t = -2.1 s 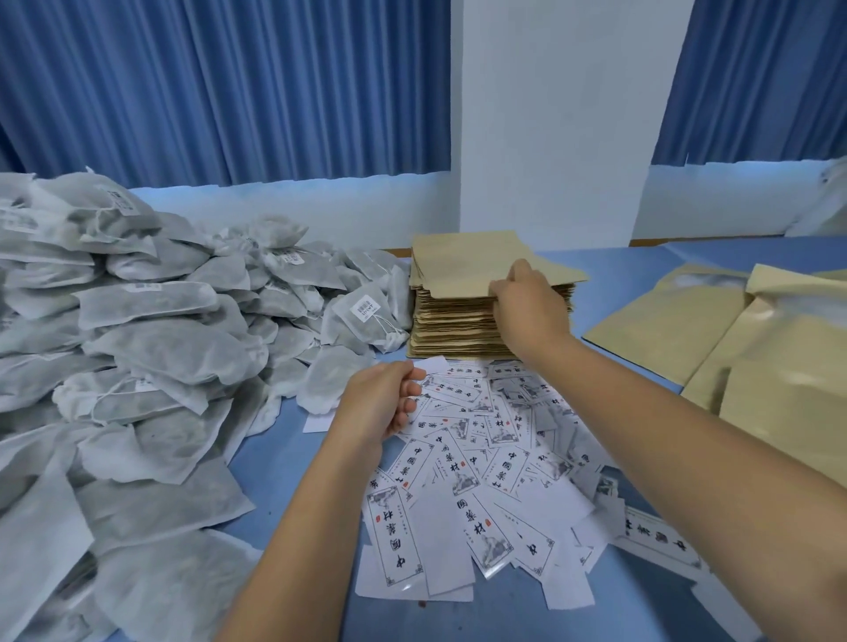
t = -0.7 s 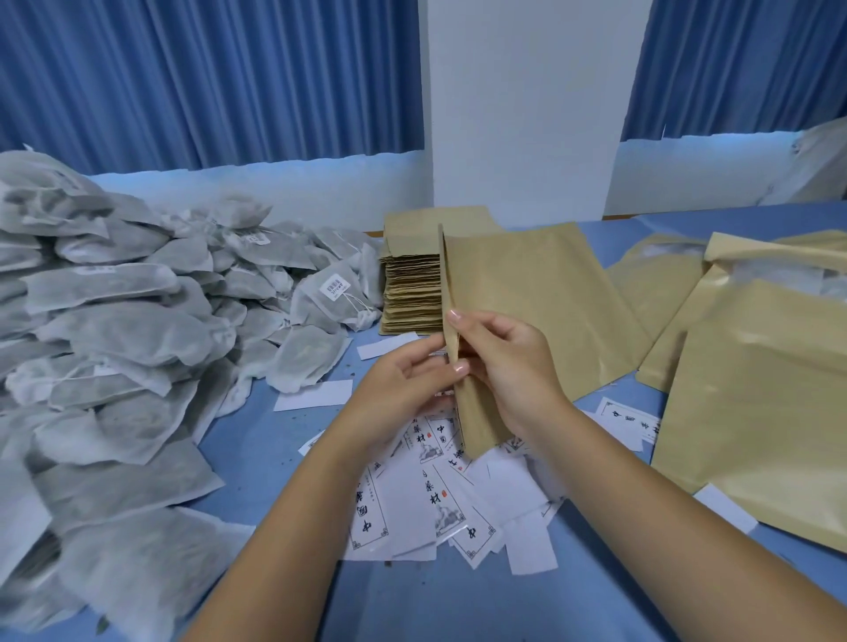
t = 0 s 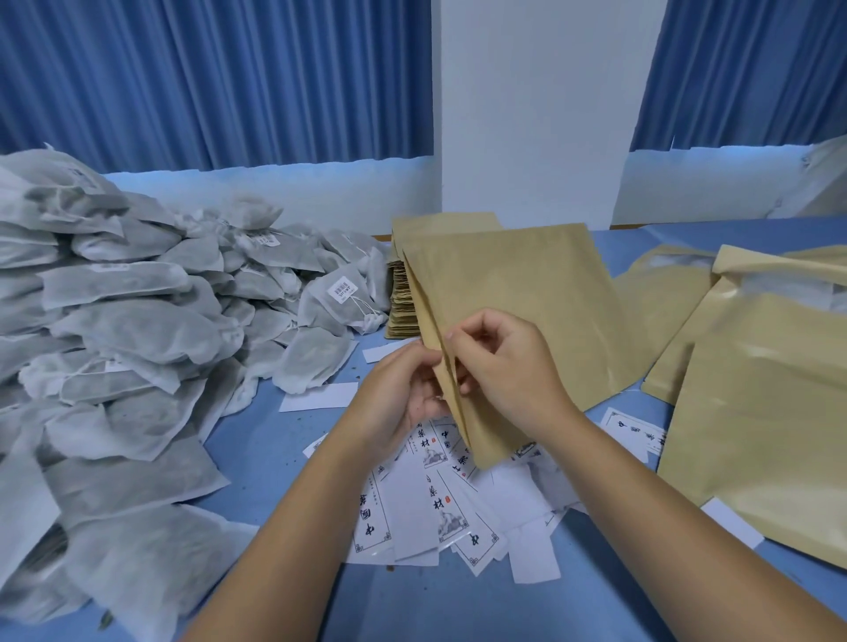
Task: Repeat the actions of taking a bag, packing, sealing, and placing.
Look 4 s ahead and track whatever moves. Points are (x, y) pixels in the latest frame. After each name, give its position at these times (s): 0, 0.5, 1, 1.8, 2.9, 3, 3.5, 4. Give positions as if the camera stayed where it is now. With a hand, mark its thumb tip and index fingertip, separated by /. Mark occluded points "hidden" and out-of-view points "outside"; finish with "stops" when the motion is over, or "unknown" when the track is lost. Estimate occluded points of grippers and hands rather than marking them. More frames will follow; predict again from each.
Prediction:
kraft paper pouch: (529, 311) (538, 308) (533, 316) (584, 331) (546, 369) (546, 370) (538, 369) (546, 376)
white herb sachet: (314, 359) (314, 359) (314, 359) (314, 359) (314, 359) (320, 346) (338, 337) (389, 376)
left hand: (442, 357)/(463, 356) (451, 363)/(475, 374) (442, 348)/(468, 353) (453, 387)/(469, 374) (368, 329)/(365, 352) (325, 349)/(308, 340) (325, 342)/(333, 351) (373, 352)/(356, 379)
right hand: (448, 333)/(451, 347) (432, 347)/(473, 377) (440, 337)/(471, 369) (472, 331)/(482, 349) (435, 354)/(464, 385) (435, 353)/(465, 384) (428, 346)/(452, 385) (431, 341)/(455, 374)

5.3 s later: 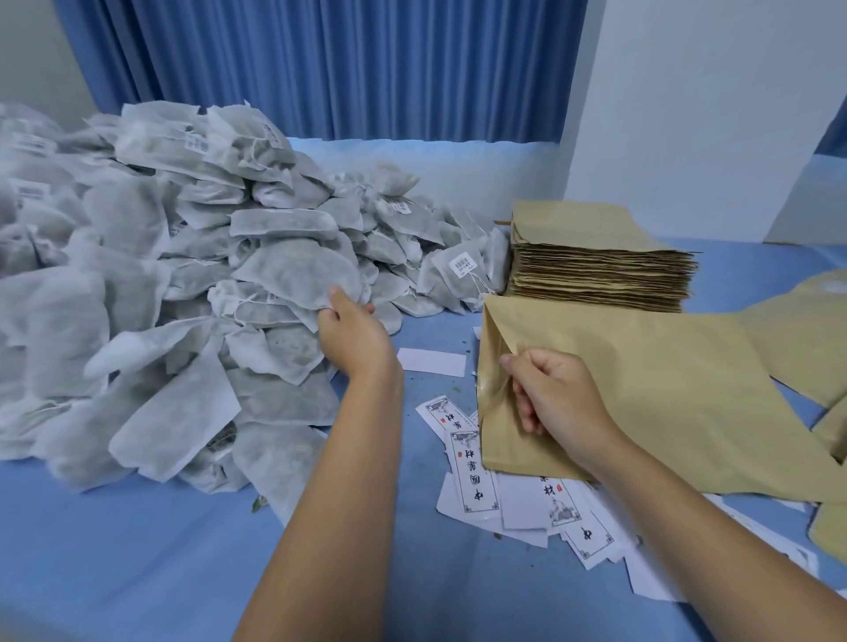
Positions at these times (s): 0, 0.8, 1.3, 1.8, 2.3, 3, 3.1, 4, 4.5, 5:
kraft paper pouch: (648, 394) (689, 398) (692, 411) (641, 398) (605, 394) (601, 397) (607, 397) (650, 389) (646, 396) (634, 384)
white herb sachet: (302, 273) (500, 353) (538, 358) hidden hidden hidden hidden hidden hidden hidden
white herb sachet: hidden (319, 294) (319, 294) (319, 294) (319, 294) (328, 294) (359, 285) (445, 324) (524, 355) hidden
left hand: (333, 289)/(364, 305) (462, 326)/(457, 332) (548, 343)/(550, 371) (513, 392)/(531, 412) (430, 309)/(441, 327) (364, 313)/(370, 313) (373, 309)/(381, 312) (402, 298)/(390, 306) (510, 370)/(506, 379) (511, 380)/(529, 388)
right hand: (505, 355)/(522, 389) (559, 327)/(578, 360) (554, 341)/(585, 373) (508, 355)/(535, 390) (475, 362)/(495, 399) (469, 377)/(493, 410) (477, 370)/(499, 404) (547, 329)/(561, 371) (535, 338)/(551, 376) (520, 348)/(545, 383)

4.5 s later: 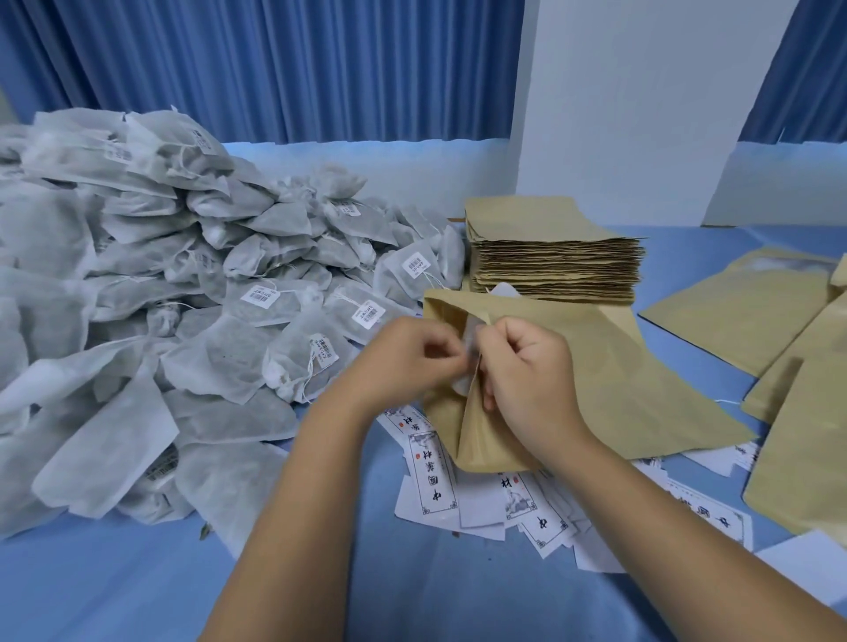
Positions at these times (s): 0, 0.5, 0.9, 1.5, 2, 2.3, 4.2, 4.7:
kraft paper pouch: (589, 381) (575, 371) (607, 371) (617, 369) (577, 382) (609, 371) (607, 376) (617, 377)
white herb sachet: (307, 355) (307, 355) (281, 371) (460, 364) hidden hidden hidden hidden
white herb sachet: (364, 312) (364, 312) (364, 312) (364, 312) (364, 312) (364, 312) (479, 358) hidden
left hand: (462, 367)/(458, 375) (465, 376)/(482, 383) (349, 338)/(346, 315) (484, 321)/(461, 327) (471, 365)/(495, 420) (454, 349)/(473, 360) (478, 346)/(502, 350) (495, 387)/(511, 383)
right hand: (482, 333)/(499, 369) (466, 344)/(492, 377) (497, 344)/(522, 373) (503, 327)/(513, 359) (455, 350)/(470, 390) (498, 332)/(507, 370) (492, 337)/(507, 373) (504, 340)/(529, 368)

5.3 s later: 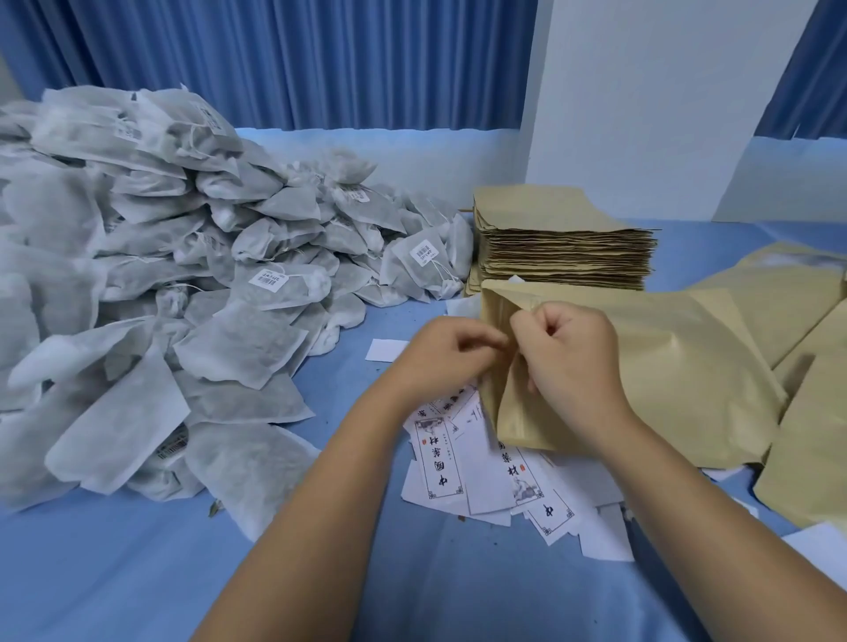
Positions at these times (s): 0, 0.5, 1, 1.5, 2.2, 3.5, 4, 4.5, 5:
kraft paper pouch: (635, 371) (639, 372) (640, 370) (601, 375) (646, 368) (610, 357) (614, 360) (567, 250) (435, 260)
white paper label card: (386, 349) (424, 350) (498, 347) (502, 361) (508, 379) hidden hidden hidden hidden
left hand: (481, 348)/(500, 352) (406, 352)/(398, 336) (496, 346)/(489, 344) (479, 353)/(489, 368) (471, 330)/(446, 312) (494, 356)/(501, 353) (487, 304)/(511, 320) (468, 266)/(461, 320) (374, 292)/(403, 305)
right hand: (526, 319)/(540, 351) (531, 322)/(551, 353) (524, 321)/(545, 354) (477, 345)/(499, 376) (533, 310)/(543, 342) (486, 332)/(474, 318) (519, 331)/(500, 323) (538, 319)/(516, 328) (487, 328)/(493, 362)

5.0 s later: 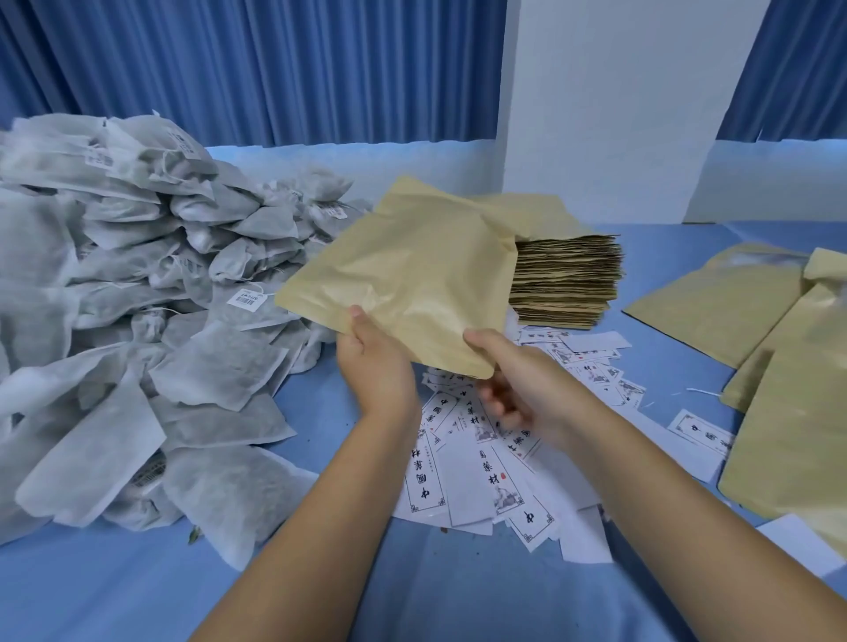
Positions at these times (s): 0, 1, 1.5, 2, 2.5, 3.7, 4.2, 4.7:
kraft paper pouch: (410, 274) (452, 277) (481, 275) (513, 278) (537, 281) outside (802, 412) (802, 412)
kraft paper pouch: (536, 216) (536, 216) (536, 216) (536, 216) (536, 216) (536, 216) (536, 216) (522, 202)
left hand: (351, 308)/(381, 319) (472, 303)/(479, 337) (466, 311)/(474, 344) (451, 311)/(456, 337) (445, 316)/(452, 338) (457, 341)/(476, 367) (438, 334)/(456, 354) (424, 323)/(447, 341)
right hand: (464, 339)/(471, 372) (492, 322)/(498, 347) (509, 322)/(510, 342) (519, 320)/(526, 342) (502, 325)/(508, 356) (647, 244)/(679, 259) (520, 278)/(527, 230) (554, 270)/(542, 263)

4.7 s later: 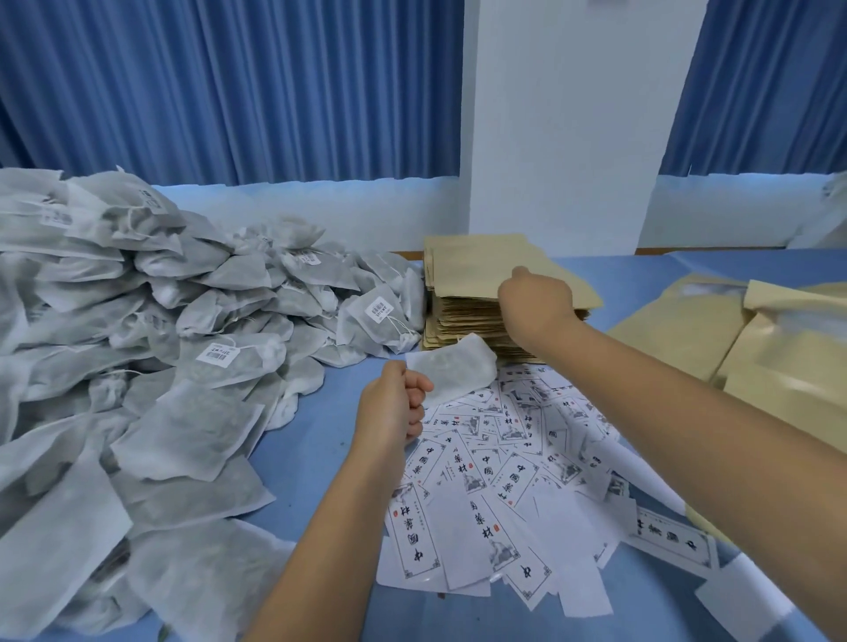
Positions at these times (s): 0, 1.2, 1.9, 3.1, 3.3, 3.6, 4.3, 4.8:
kraft paper pouch: (503, 267) (620, 489) (623, 470) (623, 497) (615, 488) (625, 465) (582, 501) (539, 489)
left hand: (405, 370)/(429, 388) (473, 426)/(495, 430) (460, 428)/(479, 424) (463, 407)/(444, 396) (461, 421)/(468, 439) (463, 433)/(453, 451) (360, 373)/(367, 381) (299, 400)/(294, 389)
right hand: (527, 310)/(515, 304) (464, 392)/(480, 418) (488, 385)/(504, 402) (467, 391)/(505, 419) (473, 388)/(506, 417) (493, 372)/(522, 400) (466, 385)/(490, 417) (449, 399)/(477, 428)

